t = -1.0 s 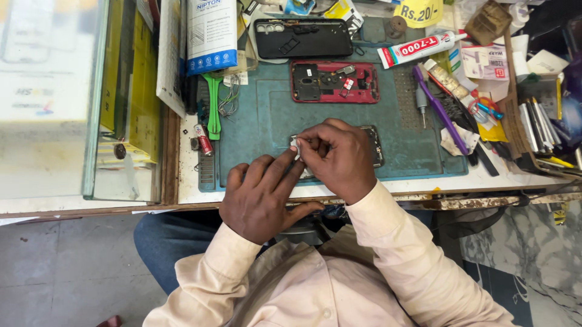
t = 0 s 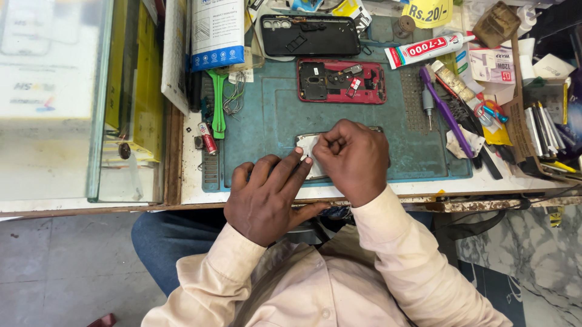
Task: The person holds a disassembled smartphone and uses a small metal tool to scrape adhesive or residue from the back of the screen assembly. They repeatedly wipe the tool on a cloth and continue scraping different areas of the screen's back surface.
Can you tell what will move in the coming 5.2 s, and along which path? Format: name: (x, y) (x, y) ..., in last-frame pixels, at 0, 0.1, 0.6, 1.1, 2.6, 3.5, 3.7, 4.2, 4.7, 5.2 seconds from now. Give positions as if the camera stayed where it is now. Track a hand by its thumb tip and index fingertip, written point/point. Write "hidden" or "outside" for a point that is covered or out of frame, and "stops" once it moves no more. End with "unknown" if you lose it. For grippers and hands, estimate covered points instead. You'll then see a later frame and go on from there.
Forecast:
smartphone screen assembly: (342, 153) (342, 154) (342, 154) (342, 155) (355, 150) stops
small metal scraping tool: (318, 140) (325, 139) (350, 137) (366, 136) (380, 129) stops
left hand: (325, 207)/(305, 160) (323, 207)/(305, 160) (324, 208)/(307, 162) (327, 209)/(309, 164) (371, 174)/(352, 120) stops
right hand: (318, 139)/(330, 145) (324, 139)/(335, 144) (350, 140)/(358, 144) (365, 139)/(374, 143) (381, 131)/(388, 136) stops

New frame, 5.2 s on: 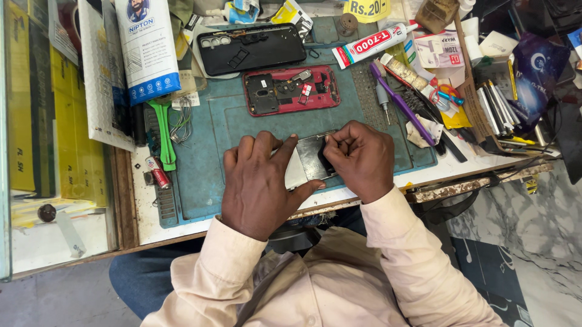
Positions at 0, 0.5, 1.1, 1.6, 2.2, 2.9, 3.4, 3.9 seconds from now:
smartphone screen assembly: (311, 160) (312, 158) (312, 159) (312, 159) (313, 160) (313, 160) (319, 166) (326, 173)
left hand: (321, 189)/(293, 136) (321, 188)/(293, 136) (322, 190)/(296, 137) (324, 189)/(297, 137) (325, 192)/(298, 139) (322, 191)/(295, 138) (352, 212)/(321, 143) unknown
right hand: (326, 139)/(337, 143) (331, 137)/(342, 142) (330, 139)/(341, 146) (330, 139)/(341, 144) (335, 138)/(348, 145) (336, 141)/(345, 144) (359, 139)/(363, 141) (370, 148)/(375, 151)

